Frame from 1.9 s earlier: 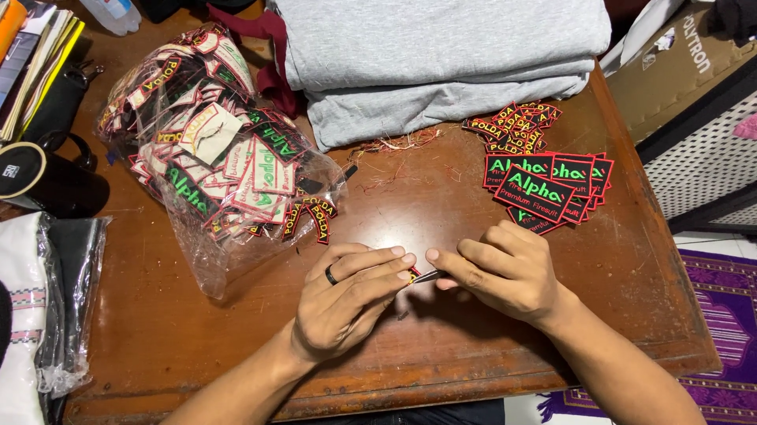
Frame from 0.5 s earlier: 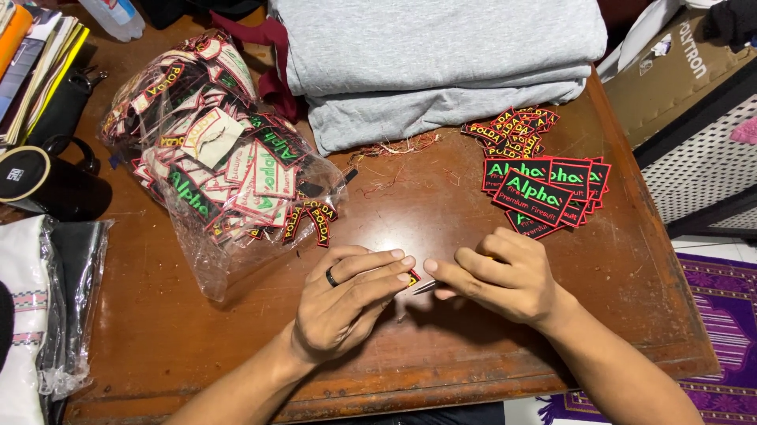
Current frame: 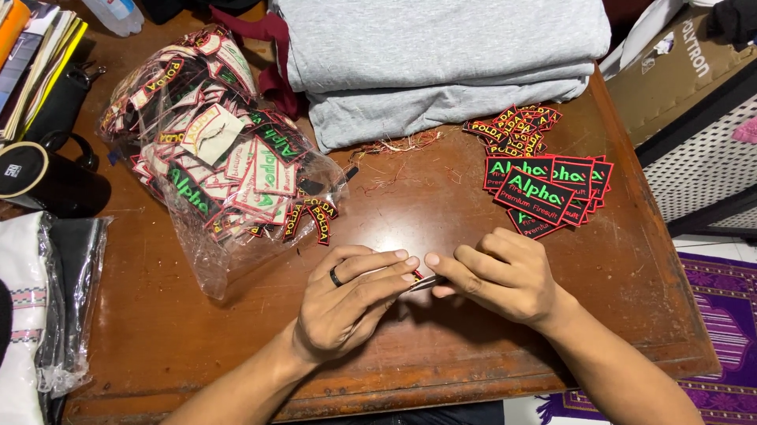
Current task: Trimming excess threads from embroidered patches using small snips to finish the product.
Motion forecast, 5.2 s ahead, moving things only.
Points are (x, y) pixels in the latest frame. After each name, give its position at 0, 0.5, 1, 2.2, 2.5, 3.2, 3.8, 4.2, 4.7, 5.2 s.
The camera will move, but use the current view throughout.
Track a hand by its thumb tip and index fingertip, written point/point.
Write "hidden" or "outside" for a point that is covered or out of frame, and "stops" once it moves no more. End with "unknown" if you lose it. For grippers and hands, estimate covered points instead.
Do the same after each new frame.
curved black POLDA patch: (416, 276) (419, 278) (420, 279) (419, 277) (419, 277) (417, 278) (422, 274) (417, 268) (410, 265) (413, 259)
yellow thread snips: (428, 282) (425, 287) (425, 288) (426, 284) (425, 284) (455, 245) (465, 251) (481, 245) (469, 249) (463, 281)
left hand: (398, 287)/(410, 275) (403, 289)/(412, 280) (403, 289)/(412, 280) (401, 291)/(410, 281) (401, 290)/(410, 282) (386, 287)/(412, 282) (419, 277)/(415, 269) (409, 270)/(409, 262) (404, 265)/(404, 259) (407, 263)/(410, 263)
right hand: (437, 288)/(433, 258) (435, 290)/(429, 264) (435, 289)/(428, 264) (435, 291)/(429, 261) (435, 290)/(428, 263) (452, 258)/(433, 270) (435, 256)/(439, 276) (449, 243)/(459, 261) (441, 256)/(436, 251) (422, 278)/(422, 249)

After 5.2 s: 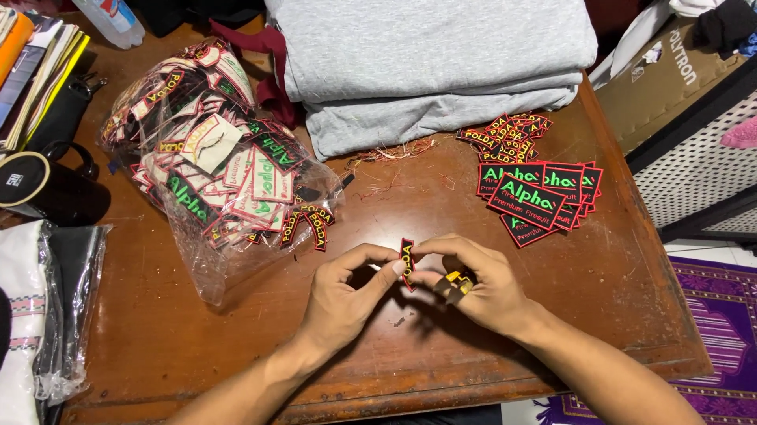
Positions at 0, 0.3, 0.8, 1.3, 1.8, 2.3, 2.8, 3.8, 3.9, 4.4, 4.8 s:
curved black POLDA patch: (407, 262) (410, 261) (408, 266) (406, 269) (407, 271) (416, 275) (411, 282) (403, 269) (404, 270) (414, 290) (418, 304)
yellow thread snips: (455, 283) (451, 282) (450, 283) (451, 295) (459, 294) (460, 297) (463, 312) (437, 254) (438, 252) (434, 264) (434, 276)
left hand: (401, 266)/(404, 266) (399, 265)/(399, 246) (395, 266)/(409, 262) (404, 279)/(407, 259) (395, 270)/(402, 265) (409, 280)/(411, 269) (407, 286)/(410, 276) (390, 268)/(393, 254) (389, 271)/(398, 256) (399, 287)/(377, 279) (401, 295)/(369, 295)
right hand: (415, 281)/(416, 252) (420, 285)/(426, 270) (421, 276)/(414, 266) (426, 275)/(416, 267) (420, 282)/(415, 261) (431, 276)/(422, 269) (423, 288)/(421, 275) (444, 268)/(429, 231) (446, 264)/(436, 229) (441, 275)/(430, 244) (440, 284)/(425, 260)

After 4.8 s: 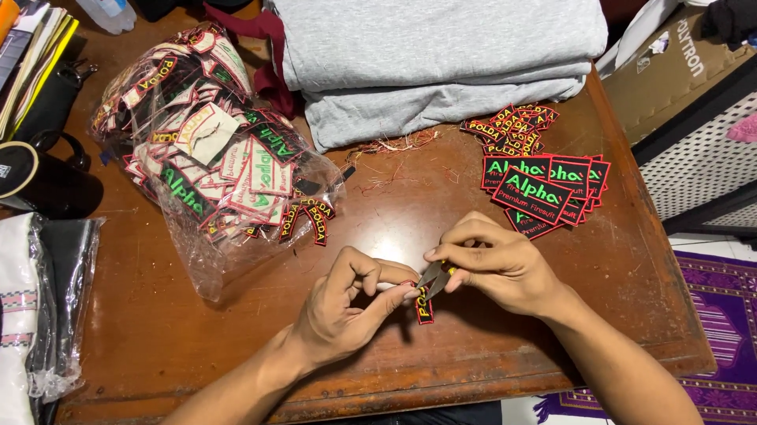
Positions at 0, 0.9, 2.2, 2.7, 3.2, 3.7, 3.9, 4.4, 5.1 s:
curved black POLDA patch: (423, 303) (422, 316) (416, 298) (412, 279) (417, 280) (418, 282) (418, 281) (418, 283) (415, 276)
yellow thread snips: (439, 274) (437, 284) (431, 270) (437, 257) (429, 262) (427, 265) (426, 264) (426, 266) (428, 256)
left hand: (406, 294)/(373, 293) (403, 294)/(373, 297) (398, 283)/(362, 289) (391, 280)/(370, 276) (397, 284)/(375, 279) (398, 283)/(367, 289) (395, 283)/(365, 289) stops
right hand: (446, 282)/(430, 257) (444, 294)/(427, 268) (440, 279)/(422, 252) (443, 270)/(432, 240) (439, 273)/(428, 247) (436, 277)/(427, 250) (432, 279)/(425, 249) (432, 277)/(426, 251) (435, 266)/(425, 247)

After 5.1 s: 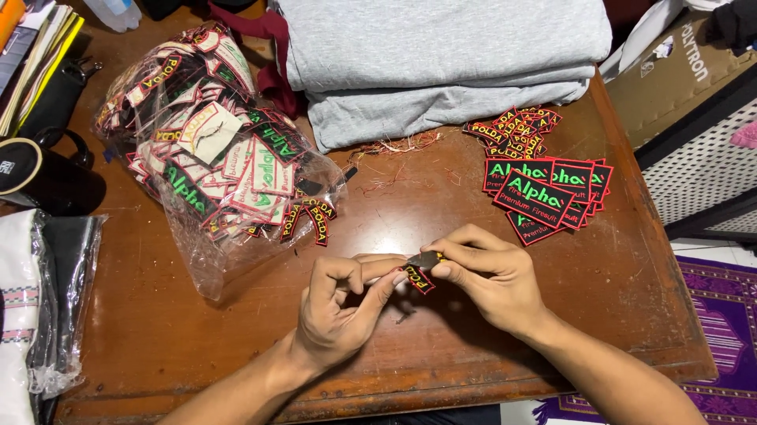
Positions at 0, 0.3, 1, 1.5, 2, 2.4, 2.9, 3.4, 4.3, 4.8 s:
curved black POLDA patch: (416, 279) (415, 281) (416, 281) (403, 255) (406, 269) (401, 275) (408, 279) (411, 281) stops
yellow thread snips: (429, 259) (429, 264) (429, 263) (432, 258) (428, 264) (440, 262) (428, 273) stops
left hand: (396, 281)/(362, 289) (392, 279)/(363, 280) (398, 285)/(371, 286) (388, 267)/(385, 250) (393, 279)/(395, 269) (380, 285)/(393, 281) (391, 289)/(370, 293) (397, 290)/(374, 308) (399, 291)/(358, 312) (397, 290)/(353, 306)
right hand: (436, 269)/(427, 249) (438, 276)/(429, 253) (435, 278)/(430, 249) (439, 272)/(434, 244) (436, 279)/(429, 250) (446, 278)/(438, 246) (437, 285)/(430, 254) stops

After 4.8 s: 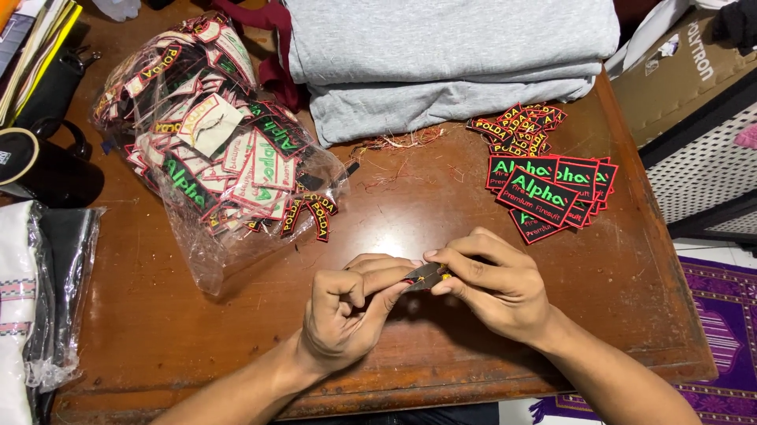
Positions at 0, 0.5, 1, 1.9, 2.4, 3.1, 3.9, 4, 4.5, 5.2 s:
curved black POLDA patch: (418, 281) (423, 286) (423, 282) (418, 293) (417, 291) (421, 297) (421, 300) stops
yellow thread snips: (432, 275) (432, 273) (439, 252) (441, 263) (442, 269) (439, 272) (437, 274) (436, 274) stops
left hand: (401, 287)/(356, 303) (397, 285)/(356, 292) (392, 272)/(361, 276) (405, 278)/(368, 265) (403, 278)/(369, 265) (408, 281)/(375, 265) (409, 278)/(377, 267) (409, 279)/(377, 268) (407, 278)/(371, 264) (407, 280)/(369, 266)
right hand: (440, 288)/(429, 258) (440, 283)/(431, 259) (443, 267)/(434, 237) (449, 273)/(434, 247) (453, 277)/(436, 254) (450, 280)/(435, 256) (447, 283)/(432, 255) (445, 282)/(430, 257) (442, 285)/(427, 257) (439, 285)/(425, 265)

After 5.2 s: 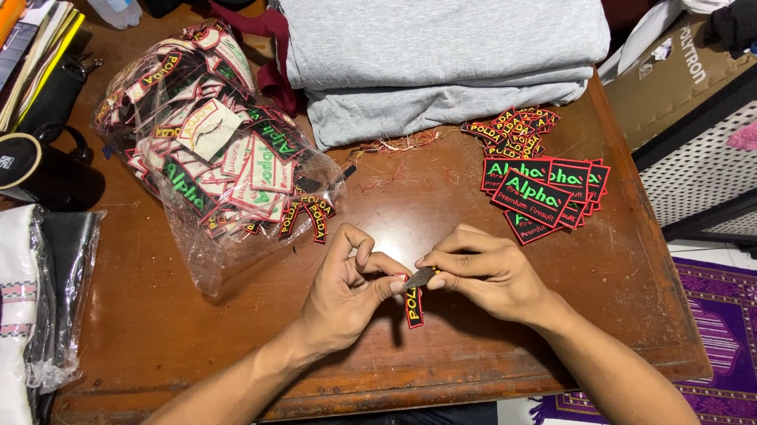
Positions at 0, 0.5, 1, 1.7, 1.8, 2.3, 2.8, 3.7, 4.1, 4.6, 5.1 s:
curved black POLDA patch: (413, 302) (411, 265) (413, 260) (395, 259) (397, 267) (405, 252) (407, 265) (404, 281) (405, 288) (398, 279) (396, 283)
yellow thread snips: (425, 276) (459, 220) (457, 266) (438, 289) (437, 296) (448, 280) (461, 231) (449, 248) (441, 256) (435, 255) (431, 257)
left hand: (402, 280)/(365, 267) (392, 262)/(385, 244) (370, 247)/(374, 221) (401, 262)/(397, 263) (393, 255)/(396, 272) (392, 254)/(393, 255) (394, 251)/(397, 251) (389, 255)/(363, 235) (391, 260)/(352, 241) stops
right hand: (433, 285)/(419, 265) (474, 213)/(461, 253) (425, 267)/(424, 274) (412, 283)/(410, 278) (409, 289)/(408, 281) (420, 271)/(418, 265) (452, 235)/(438, 212) (447, 256)/(433, 239) (456, 281)/(430, 248) (446, 266)/(426, 244) (443, 268)/(421, 245)

